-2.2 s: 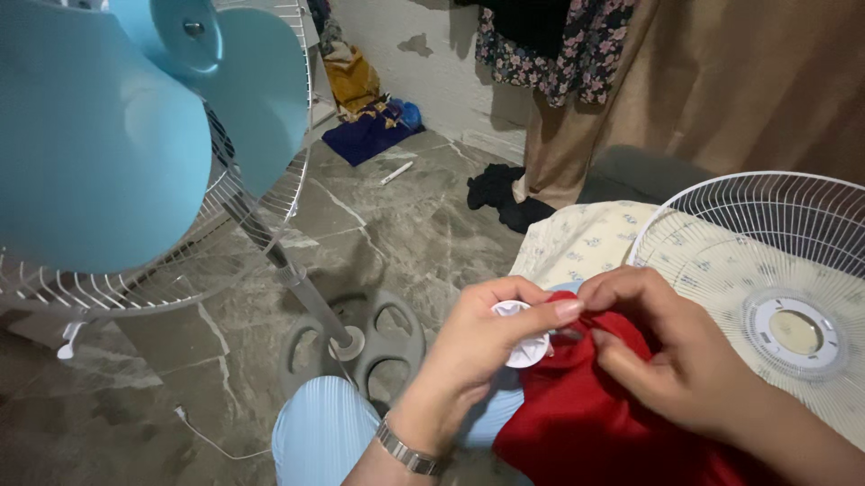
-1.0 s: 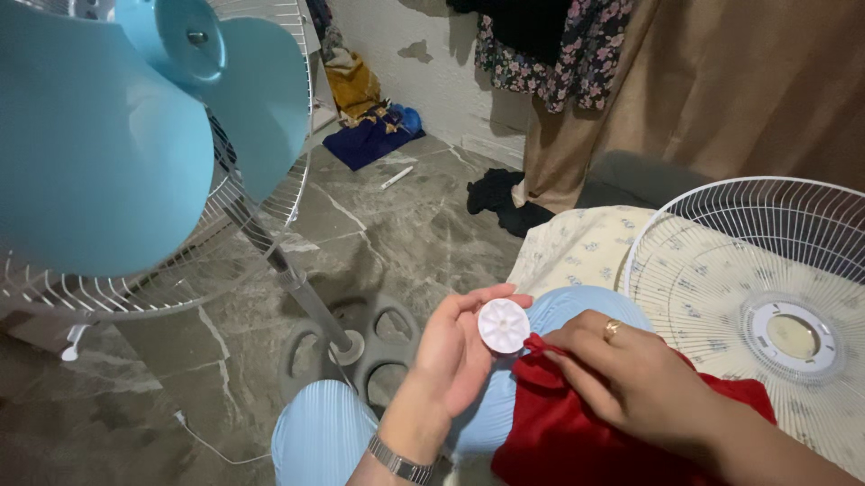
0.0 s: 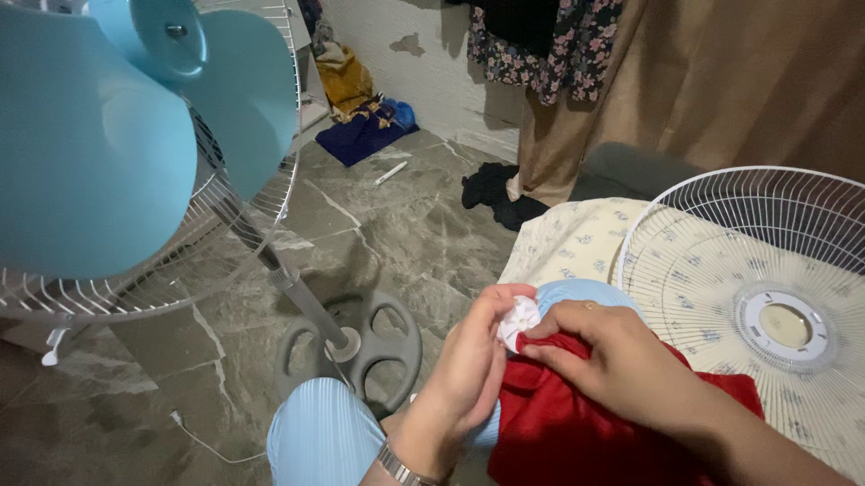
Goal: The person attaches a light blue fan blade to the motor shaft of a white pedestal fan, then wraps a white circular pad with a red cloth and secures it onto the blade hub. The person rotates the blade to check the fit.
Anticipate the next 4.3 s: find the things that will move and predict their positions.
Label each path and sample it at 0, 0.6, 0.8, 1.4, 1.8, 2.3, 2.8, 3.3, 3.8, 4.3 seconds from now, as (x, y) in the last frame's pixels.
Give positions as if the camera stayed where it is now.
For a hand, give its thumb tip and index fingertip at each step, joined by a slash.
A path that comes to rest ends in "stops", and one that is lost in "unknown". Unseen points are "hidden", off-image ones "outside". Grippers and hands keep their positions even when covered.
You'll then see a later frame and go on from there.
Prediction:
white round blade cap: (518, 321) (514, 306) (512, 309) (523, 295) (552, 315) (525, 322) (538, 296) (518, 302) (520, 309) (528, 315)
red cloth: (601, 432) (593, 426) (598, 432) (593, 423) (584, 414) (587, 434) (594, 417) (588, 423) stops
left hand: (501, 300)/(530, 294) (495, 287)/(521, 269) (497, 290)/(519, 272) (531, 300)/(551, 285) (563, 324)/(585, 300) (523, 284)/(521, 321) (539, 304)/(539, 284) (488, 290)/(510, 278) (489, 297)/(514, 288) (508, 305)/(523, 295)
right hand: (537, 355)/(532, 341) (533, 344)/(529, 322) (547, 361)/(525, 329) (539, 334)/(541, 327) (570, 316)/(542, 317) (540, 369)/(532, 349) (554, 321)/(531, 327) (541, 358)/(540, 316) (538, 348)/(531, 326) (544, 346)/(544, 322)

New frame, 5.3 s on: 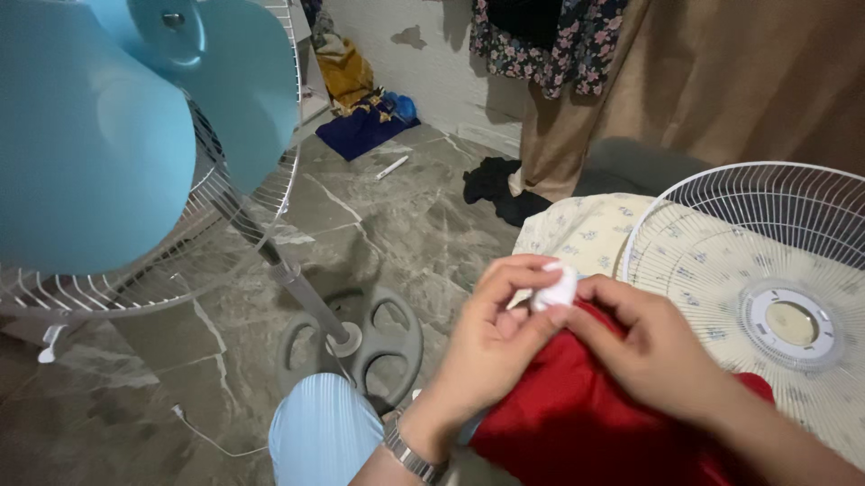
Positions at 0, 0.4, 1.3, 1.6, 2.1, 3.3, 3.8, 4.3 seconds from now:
white round blade cap: (554, 288) (565, 297) (558, 292) (509, 292) (511, 310) (550, 304) (487, 335) (487, 350)
left hand: (561, 313)/(555, 276) (579, 312)/(577, 283) (567, 318)/(562, 286) (484, 293)/(485, 271) (493, 313)/(496, 288) (552, 343)/(553, 315) (476, 303)/(501, 307) (506, 313)/(510, 313)
right hand: (570, 320)/(559, 300) (584, 326)/(569, 318) (576, 317)/(550, 318) (577, 316)/(557, 318) (530, 351)/(525, 337) (555, 332)/(530, 327) (557, 309)/(554, 307) (531, 352)/(527, 318)

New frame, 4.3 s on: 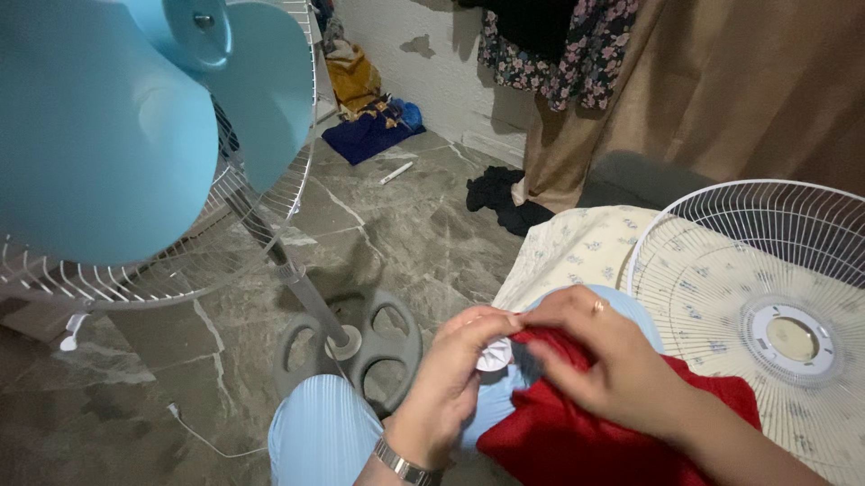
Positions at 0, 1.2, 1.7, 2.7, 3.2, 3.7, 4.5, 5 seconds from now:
white round blade cap: (493, 354) (514, 338) (515, 334) (520, 338) (560, 299) (520, 289) (370, 122) (320, 91)
red cloth: (595, 429) (599, 433) (599, 432) (594, 432) (602, 415) (603, 404) hidden hidden
left hand: (513, 317)/(517, 318) (497, 304)/(522, 322) (499, 306)/(525, 320) (503, 309)/(534, 313) (566, 323)/(573, 284) (499, 273)/(511, 262) (344, 121)/(369, 145) (225, 81)/(228, 62)
right hand: (538, 356)/(534, 323) (533, 362)/(533, 344) (537, 347)/(539, 331) (541, 341)/(540, 323) (590, 307)/(563, 308) (585, 309)/(593, 296) (371, 161)/(361, 71) (316, 130)/(320, 54)

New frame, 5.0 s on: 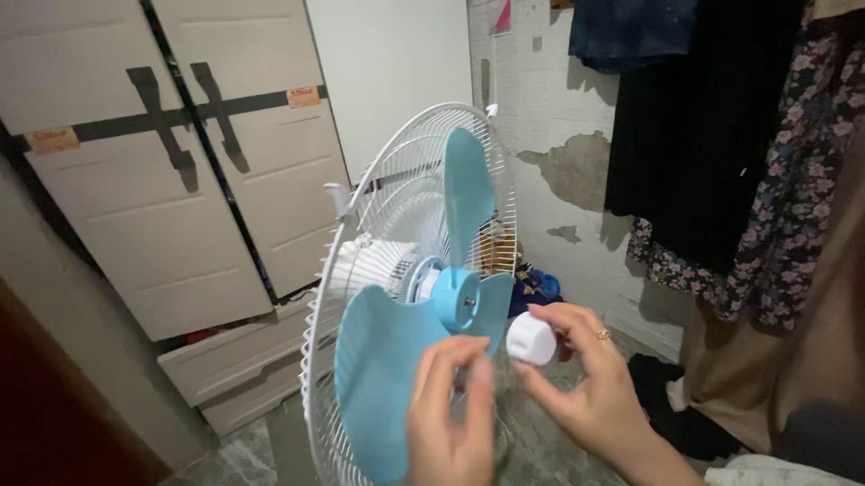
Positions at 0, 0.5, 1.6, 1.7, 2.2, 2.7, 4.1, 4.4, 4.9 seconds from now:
white round blade cap: (531, 339) (495, 313) (479, 302) (479, 303) (480, 300) (475, 300) (476, 300) (471, 306) (513, 300)
left hand: (485, 357)/(483, 335) (390, 392)/(263, 324) (369, 390)/(314, 329) (368, 394)/(312, 325) (374, 391)/(319, 320) (357, 388)/(309, 322) (357, 389)/(306, 327) (356, 391)/(306, 334) (415, 399)/(341, 347)
right hand: (523, 369)/(536, 310) (497, 340)/(500, 294) (467, 328)/(485, 280) (468, 324)/(485, 275) (476, 320)/(483, 288) (474, 302)/(488, 290) (468, 310)/(486, 288) (461, 316)/(472, 289) (523, 303)/(514, 298)

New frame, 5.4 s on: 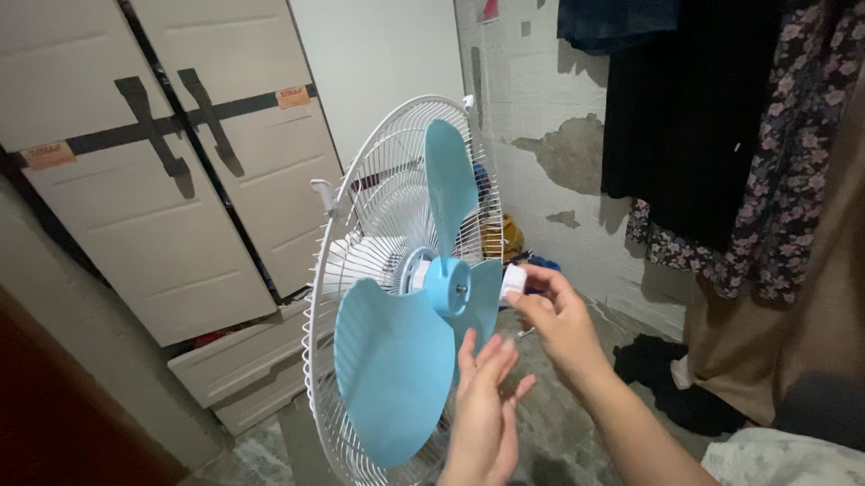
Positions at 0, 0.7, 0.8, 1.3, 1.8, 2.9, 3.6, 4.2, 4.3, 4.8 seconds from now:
white round blade cap: (512, 282) (469, 297) (467, 290) (471, 292) (467, 286) (466, 290) (463, 293) (463, 286) (461, 290) (470, 282)
left hand: (493, 349)/(474, 341) (469, 341)/(460, 335) (474, 349)/(465, 342) (405, 352)/(271, 300) (356, 335)/(294, 273) (354, 336)/(301, 277) (347, 337)/(293, 276) (433, 413)/(394, 332) (479, 463)/(451, 366) (521, 417)/(495, 364)
right hand: (514, 300)/(519, 273) (475, 321)/(471, 280) (474, 315)/(468, 272) (472, 317)/(473, 273) (461, 311)/(471, 270) (456, 294)/(478, 264) (456, 303)/(468, 270) (457, 300)/(471, 283) (456, 301)/(472, 287) (460, 290)/(479, 282)

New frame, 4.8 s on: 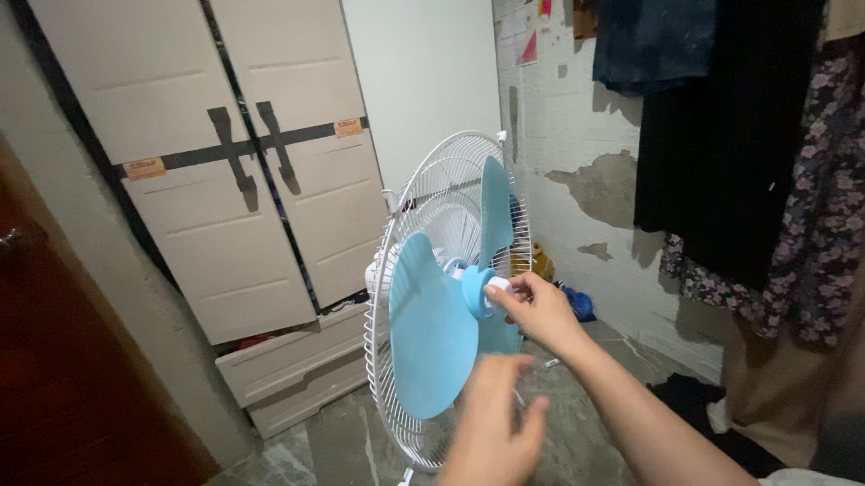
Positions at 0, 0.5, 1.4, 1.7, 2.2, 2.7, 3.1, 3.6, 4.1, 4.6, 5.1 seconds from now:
white round blade cap: (499, 289) (488, 294) (489, 296) (491, 300) (491, 298) (491, 297) (492, 288) (492, 295) (489, 305) (485, 304) (480, 302)
light blue fan blade: (465, 296) (465, 296) (465, 296) (456, 299) (457, 300) (460, 301) (449, 308) (458, 301) (458, 301) (446, 296) (442, 297)
left hand: (541, 401)/(519, 355) (481, 298)/(501, 288) (479, 305)/(508, 290) (482, 304)/(503, 292) (463, 349)/(467, 294) (487, 310)/(513, 293) (482, 313)/(506, 289) (478, 312)/(496, 289) (485, 310)/(504, 294) (483, 310)/(502, 289) (487, 302)/(503, 274)
right hand: (490, 294)/(507, 291) (488, 288)/(505, 293) (508, 297)/(503, 246) (487, 278)/(475, 247) (457, 386)/(438, 327) (492, 298)/(491, 255) (441, 340)/(425, 296) (494, 327)/(471, 292) (492, 291)/(481, 266) (454, 307)/(443, 261) (451, 320)/(453, 250)

